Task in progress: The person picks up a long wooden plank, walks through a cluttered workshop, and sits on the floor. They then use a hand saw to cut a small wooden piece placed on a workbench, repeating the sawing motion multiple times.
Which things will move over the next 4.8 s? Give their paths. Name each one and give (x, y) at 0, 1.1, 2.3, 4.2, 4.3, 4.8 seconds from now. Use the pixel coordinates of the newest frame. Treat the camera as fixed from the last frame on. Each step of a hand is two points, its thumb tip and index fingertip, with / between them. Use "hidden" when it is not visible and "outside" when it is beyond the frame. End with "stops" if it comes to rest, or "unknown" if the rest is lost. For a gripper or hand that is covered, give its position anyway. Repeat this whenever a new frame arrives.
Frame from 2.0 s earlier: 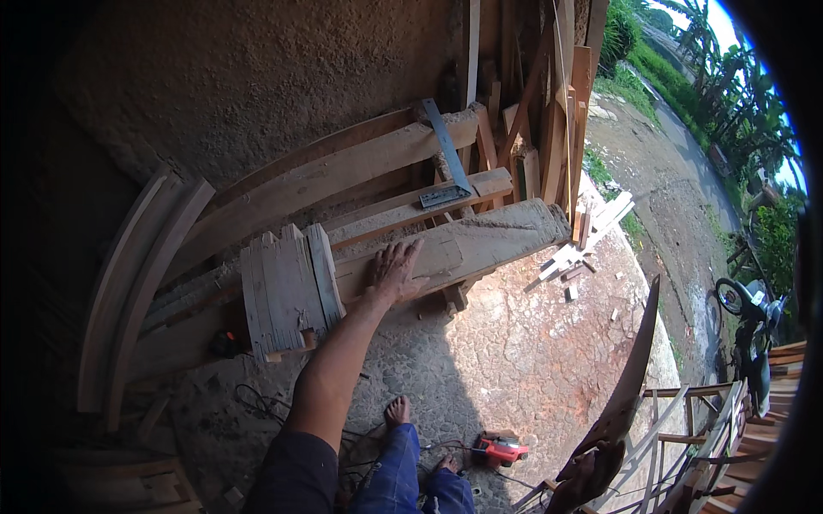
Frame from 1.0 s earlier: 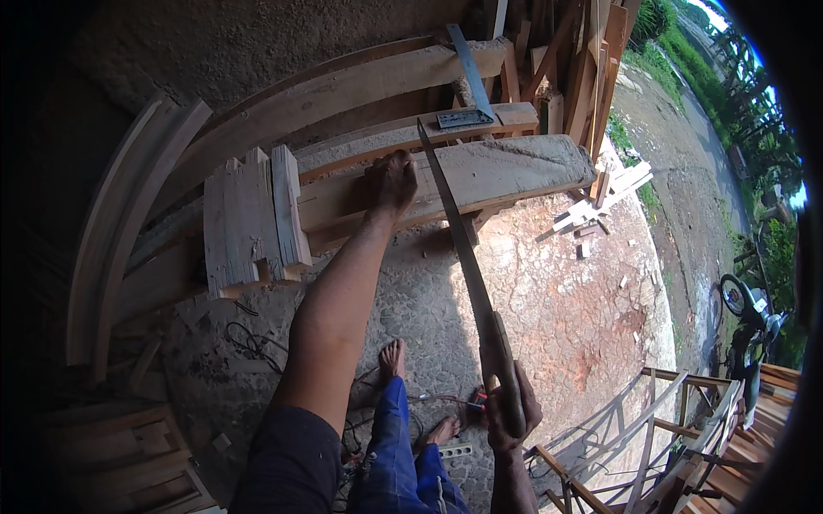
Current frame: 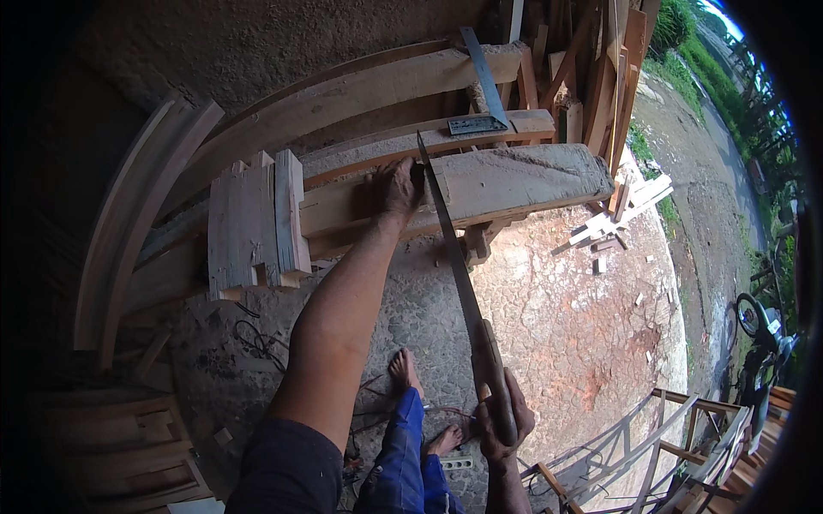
hand saw with wooden handle: (469, 302) (464, 293) (465, 309) (460, 294) (456, 269) (457, 254)
right hand: (476, 407)/(507, 372) (471, 396)/(499, 361) (480, 412)/(504, 384) (469, 384)/(488, 356) (467, 368)/(486, 339) (462, 344)/(488, 314)

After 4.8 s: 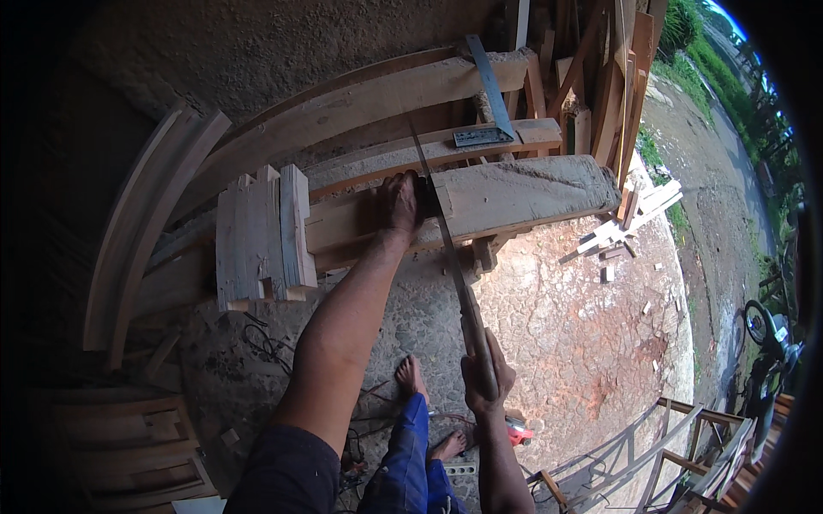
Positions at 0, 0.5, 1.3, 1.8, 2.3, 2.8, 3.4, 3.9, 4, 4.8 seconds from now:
hand saw with wooden handle: (457, 270) (457, 270) (474, 303) (458, 291) (455, 301) (457, 313) (534, 244) (532, 292) (530, 287) (483, 302)
short wooden board with slotted ends: (378, 212) (376, 212) (374, 212) (373, 214) (374, 214) (370, 216) (378, 213) (392, 227) (390, 221) (380, 215)
left hand: (415, 193)/(414, 184) (409, 193)/(410, 182) (400, 182)/(403, 174) (403, 190)/(405, 183) (422, 186)/(405, 181) (412, 184)/(401, 183) (415, 220)/(400, 185) (437, 238)/(451, 209) (427, 228)/(446, 200) (428, 178)/(420, 181)
right hand: (461, 358)/(487, 329) (466, 364)/(489, 333) (498, 408)/(516, 382) (468, 396)/(495, 361) (464, 407)/(489, 374) (462, 412)/(490, 377) (516, 381)/(562, 348) (518, 416)/(556, 387) (516, 410)/(556, 384) (494, 409)/(522, 376)

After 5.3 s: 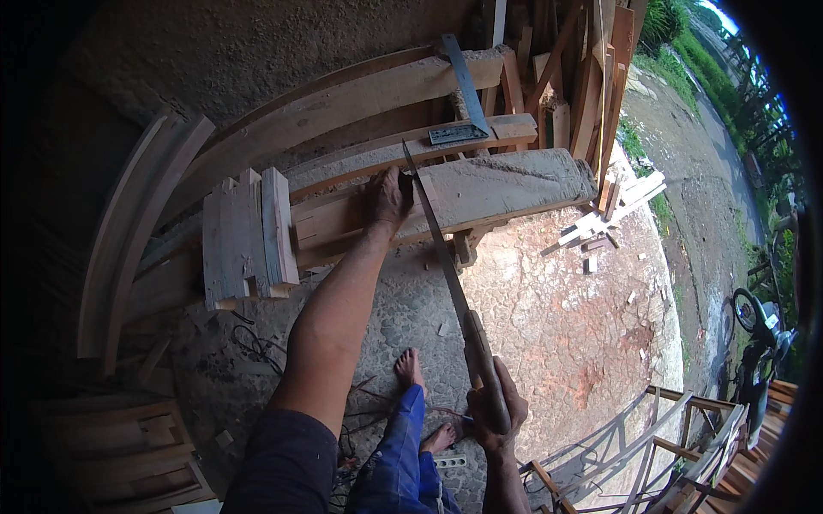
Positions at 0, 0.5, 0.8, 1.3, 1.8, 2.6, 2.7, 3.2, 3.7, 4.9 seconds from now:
hand saw with wooden handle: (457, 289) (459, 293) (454, 279) (446, 271) (450, 269) (440, 244) (443, 237) (438, 245) (442, 256) (451, 289)
right hand: (468, 397)/(496, 362) (474, 392)/(500, 359) (470, 380)/(495, 346) (460, 376)/(487, 339) (463, 367)/(488, 333) (454, 339)/(475, 302) (450, 322)/(474, 285) (448, 332)/(469, 300) (455, 352)/(477, 320) (459, 381)/(480, 356)

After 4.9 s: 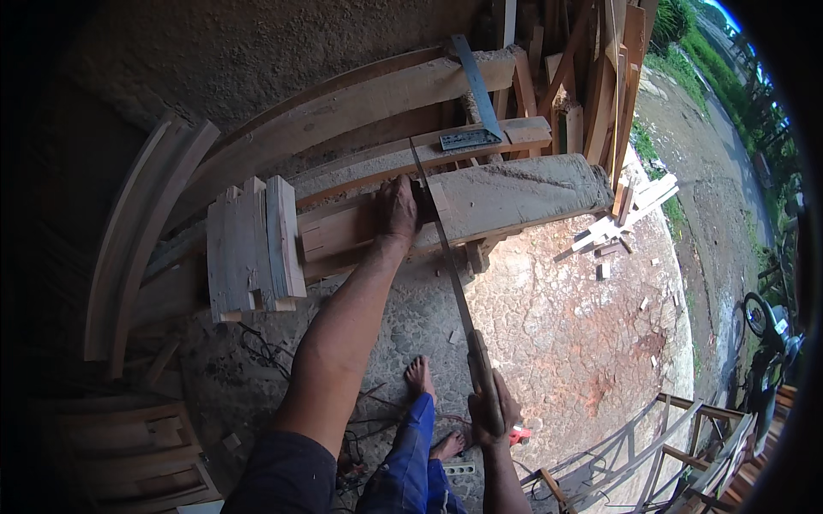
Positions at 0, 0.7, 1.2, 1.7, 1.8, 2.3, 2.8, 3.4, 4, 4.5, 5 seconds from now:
hand saw with wooden handle: (463, 302) (462, 305) (449, 272) (457, 287) (471, 343) (475, 359) (473, 349) (491, 313) (469, 309) (462, 320) (465, 326)
small square wooden offcut: hidden hidden hidden hidden hidden hidden hidden (451, 182) (468, 177) stops
left hand: (412, 197)/(408, 190) (409, 196)/(408, 187) (417, 201)/(409, 197) (415, 200)/(409, 191) (412, 205)/(408, 194) (412, 205)/(407, 195) (409, 204)/(408, 195) (417, 198)/(410, 194) (415, 232)/(402, 198) (404, 228)/(396, 199) (402, 217)/(400, 200)
right hand: (469, 396)/(492, 371) (472, 396)/(494, 368) (457, 362)/(481, 328) (469, 382)/(494, 348) (480, 444)/(504, 417) (474, 444)/(497, 419) (475, 436)/(495, 415) (492, 410)/(516, 390) (472, 416)/(503, 384) (469, 438)/(498, 397) (474, 434)/(500, 400)

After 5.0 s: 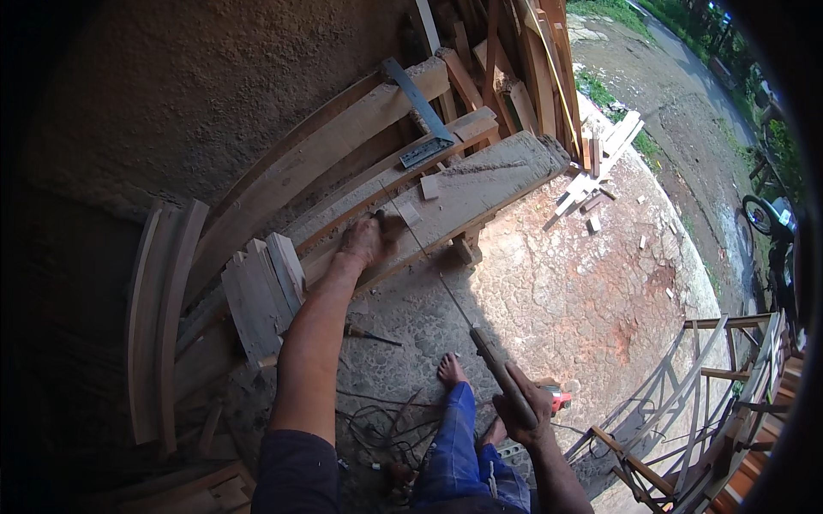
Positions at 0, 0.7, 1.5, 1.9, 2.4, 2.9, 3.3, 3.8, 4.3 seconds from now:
hand saw with wooden handle: (460, 311) (458, 301) (611, 256) (590, 257) (557, 307) (526, 307) (570, 293) (487, 283) (454, 290)
short wooden board with slotted ends: (358, 251) (356, 249) (379, 261) (376, 260) (373, 259) (371, 255) (382, 258) (363, 250) (357, 249)
small square wooden offcut: (430, 186) (430, 186) (430, 186) (430, 186) (430, 186) (469, 158) hidden hidden hidden
left hand: (388, 236)/(382, 222) (395, 244)/(382, 218) (423, 260)/(439, 255) (422, 253)/(440, 237) (410, 259)/(393, 215) (348, 218)/(312, 238) (394, 271)/(373, 228) (408, 249)/(385, 211) (388, 215)/(380, 208)
right hand: (496, 400)/(508, 365) (495, 389)/(508, 357) (560, 348)/(565, 337) (537, 378)/(539, 370) (531, 397)/(535, 384) (531, 371)/(540, 340) (558, 421)/(583, 353) (514, 378)/(537, 344) (492, 378)/(506, 345)

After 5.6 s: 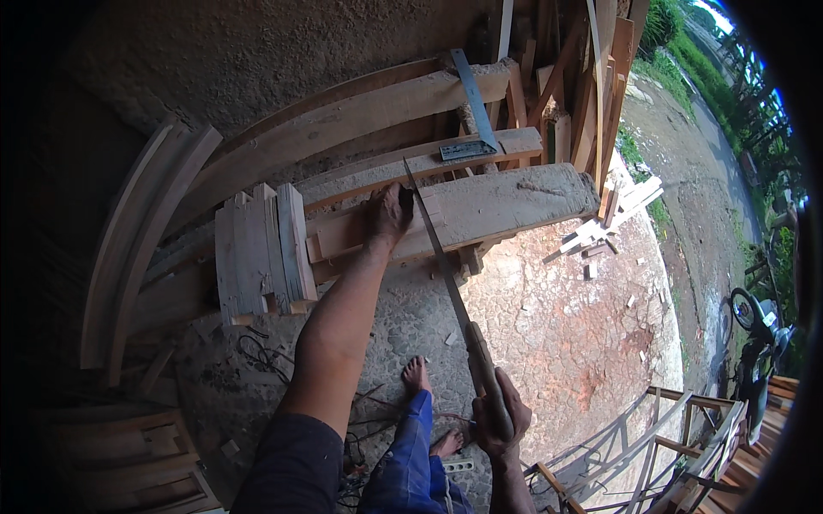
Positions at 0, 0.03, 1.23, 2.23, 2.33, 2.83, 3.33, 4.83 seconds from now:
hand saw with wooden handle: (459, 305) (460, 303) (519, 285) (488, 303) (478, 302) (465, 295) (461, 296) (449, 255)
left hand: (408, 193)/(401, 195) (408, 192)/(401, 194) (420, 211)/(405, 197) (401, 191)/(398, 190) (400, 190)/(396, 192) (407, 187)/(399, 191) stops
right hand: (474, 402)/(498, 372) (474, 401)/(498, 371) (523, 397)/(545, 373) (496, 407)/(524, 379) (492, 402)/(519, 373) (485, 393)/(511, 362) (479, 394)/(505, 363) (459, 338)/(484, 303)

